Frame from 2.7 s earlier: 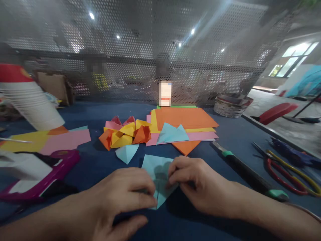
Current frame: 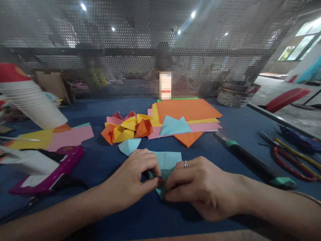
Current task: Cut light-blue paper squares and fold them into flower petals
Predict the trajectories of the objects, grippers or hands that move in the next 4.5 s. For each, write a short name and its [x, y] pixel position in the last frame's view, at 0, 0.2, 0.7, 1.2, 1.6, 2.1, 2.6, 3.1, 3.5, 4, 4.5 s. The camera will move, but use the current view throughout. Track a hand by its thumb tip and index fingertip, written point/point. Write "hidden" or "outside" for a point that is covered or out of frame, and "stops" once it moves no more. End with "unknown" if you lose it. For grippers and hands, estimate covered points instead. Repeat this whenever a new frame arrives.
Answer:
left hand: [157, 174]/[156, 181] [155, 175]/[156, 180] [160, 175]/[156, 181] [157, 175]/[151, 174] [155, 171]/[147, 170] [152, 168]/[143, 170] [146, 163]/[140, 163] [154, 182]/[150, 180] [148, 172]/[142, 172] [145, 170]/[139, 169] [145, 185]/[162, 186]
right hand: [188, 193]/[166, 201] [184, 194]/[159, 194] [183, 200]/[159, 200] [183, 203]/[160, 202] [184, 202]/[159, 203] [182, 200]/[159, 202] [183, 202]/[159, 202] [184, 202]/[159, 203] [182, 202]/[159, 202] [184, 202]/[160, 203] [182, 203]/[162, 204]

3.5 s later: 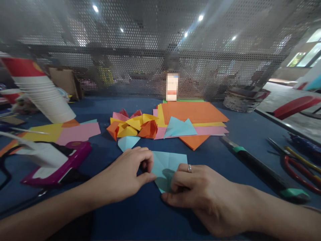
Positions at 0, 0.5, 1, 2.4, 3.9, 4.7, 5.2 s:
light-blue folded paper square: [167, 169] [167, 168] [169, 169] [168, 171] [180, 181] [178, 184] [177, 184]
left hand: [154, 173]/[148, 173] [151, 170]/[145, 170] [152, 186]/[169, 189] [143, 187]/[161, 181] [160, 206]/[170, 199] [173, 238]/[189, 222] [170, 239]/[189, 219]
right hand: [188, 206]/[165, 205] [190, 206]/[165, 205] [188, 208]/[167, 206] [189, 191]/[171, 193] [200, 178]/[192, 192] [185, 194]/[188, 191] [183, 191]/[188, 189]

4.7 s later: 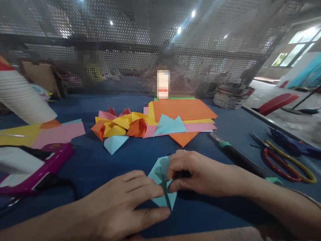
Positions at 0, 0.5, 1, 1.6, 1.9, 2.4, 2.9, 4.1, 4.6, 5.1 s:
left hand: [155, 235]/[172, 217] [152, 236]/[172, 215] outside/[177, 208] [148, 234]/[174, 213] [158, 222]/[174, 212] [162, 217]/[174, 212] [156, 220]/[173, 214] [161, 213]/[176, 213] [164, 215]/[176, 214] [161, 215]/[175, 214]
right hand: [170, 191]/[174, 187] [170, 187]/[174, 185] [171, 187]/[174, 185] [171, 189]/[172, 183] [171, 190]/[180, 183] [168, 189]/[179, 180] [168, 190]/[180, 178] [180, 180]/[177, 165] [175, 208]/[175, 168] [184, 167]/[177, 160]

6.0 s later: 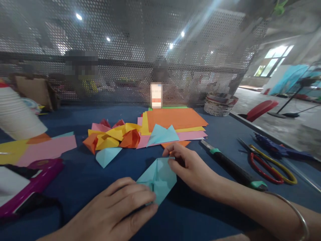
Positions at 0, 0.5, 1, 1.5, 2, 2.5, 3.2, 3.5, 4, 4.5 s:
light-blue folded paper square: [156, 181] [148, 172] [148, 190] [144, 186] [143, 186] [144, 184] stops
left hand: [141, 235]/[159, 211] [132, 195]/[145, 182] [138, 221]/[148, 212] [136, 229]/[148, 215] [133, 230]/[143, 218] [141, 234]/[153, 207] [137, 239]/[152, 211] [138, 240]/[151, 213] outside/[151, 215] outside/[149, 221]
right hand: [172, 162]/[164, 159] [161, 179]/[156, 179] [163, 210]/[152, 203] [153, 190]/[161, 189] [152, 188]/[160, 187] [155, 187]/[160, 185] [165, 182]/[163, 171] [159, 192]/[161, 172] [157, 197]/[159, 168] [157, 200]/[159, 166]

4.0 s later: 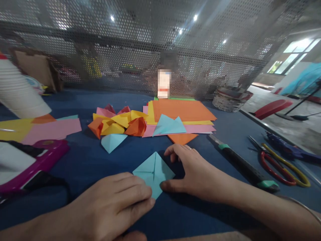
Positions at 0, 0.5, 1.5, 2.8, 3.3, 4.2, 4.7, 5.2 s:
light-blue folded paper square: [154, 174] [154, 175] [155, 175] [148, 153] [150, 154] [146, 160] [148, 152] [157, 141]
left hand: [149, 232]/[161, 206] [145, 237]/[158, 211] [142, 218]/[159, 207] [146, 142]/[146, 136] [150, 159]/[153, 141] [151, 141]/[152, 145] [138, 123]/[145, 124] [153, 154]/[159, 141]
right hand: [165, 187]/[167, 159] [164, 190]/[166, 157] [160, 190]/[167, 163] [151, 158]/[150, 161] [153, 162]/[152, 163] [155, 165]/[162, 168] [157, 158]/[161, 162] [162, 149]/[161, 152]

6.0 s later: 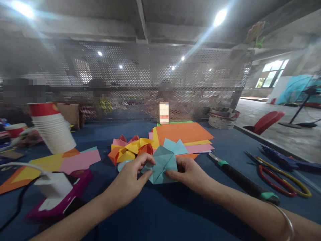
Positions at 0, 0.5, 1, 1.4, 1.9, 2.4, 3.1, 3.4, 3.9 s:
light-blue folded paper square: [161, 166] [164, 169] [165, 165] [166, 166] [164, 176] [164, 182] [156, 168] [156, 174] [155, 175]
left hand: [152, 170]/[154, 166] [154, 170]/[157, 163] [154, 169]/[159, 160] [154, 172]/[163, 163] [154, 171]/[162, 161] [154, 172]/[156, 177] [160, 173]/[161, 173] [162, 173]/[161, 176] [163, 173]/[160, 175]
right hand: [165, 173]/[163, 173] [165, 174]/[164, 174] [166, 171]/[168, 171] [165, 173]/[165, 172] [171, 181]/[175, 186] [171, 183]/[170, 189] [161, 184]/[162, 179] [167, 176]/[166, 180] [168, 175]/[165, 176]

